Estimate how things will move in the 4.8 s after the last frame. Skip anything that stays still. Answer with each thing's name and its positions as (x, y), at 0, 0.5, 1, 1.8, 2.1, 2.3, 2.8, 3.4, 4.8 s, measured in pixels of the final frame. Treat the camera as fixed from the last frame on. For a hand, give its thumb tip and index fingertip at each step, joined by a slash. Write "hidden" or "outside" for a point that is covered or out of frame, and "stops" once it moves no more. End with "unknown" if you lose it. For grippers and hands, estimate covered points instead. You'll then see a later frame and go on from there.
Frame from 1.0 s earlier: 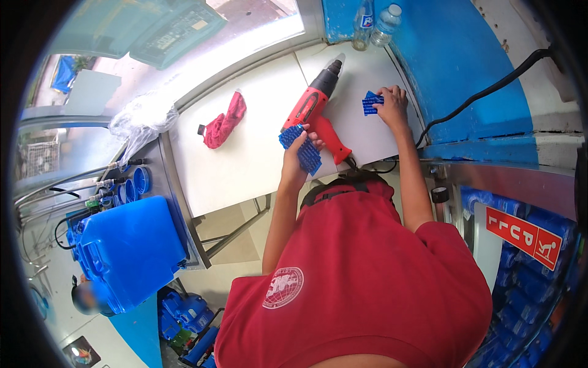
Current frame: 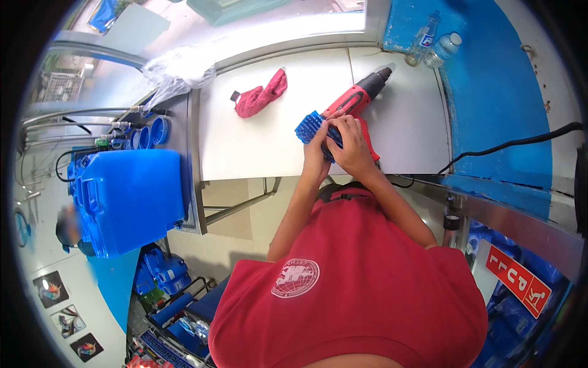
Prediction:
stack of blue printed plastic seals: (318, 135) (303, 138) (291, 134) (300, 130) (310, 129) (313, 127) (305, 128) (282, 123) (317, 111)
left hand: (322, 123)/(329, 113) (310, 131)/(319, 123) (294, 124)/(305, 116) (296, 115)/(311, 113) (303, 115)/(321, 113) (306, 112)/(322, 106) (303, 115)/(311, 114) (274, 108)/(286, 107) (318, 96)/(330, 95)
right hand: (326, 139)/(331, 120) (323, 149)/(299, 123) (318, 153)/(296, 118) (326, 128)/(317, 101) (333, 126)/(333, 97) (341, 129)/(343, 102) (331, 139)/(332, 144) (360, 125)/(361, 124) (363, 102)/(353, 102)

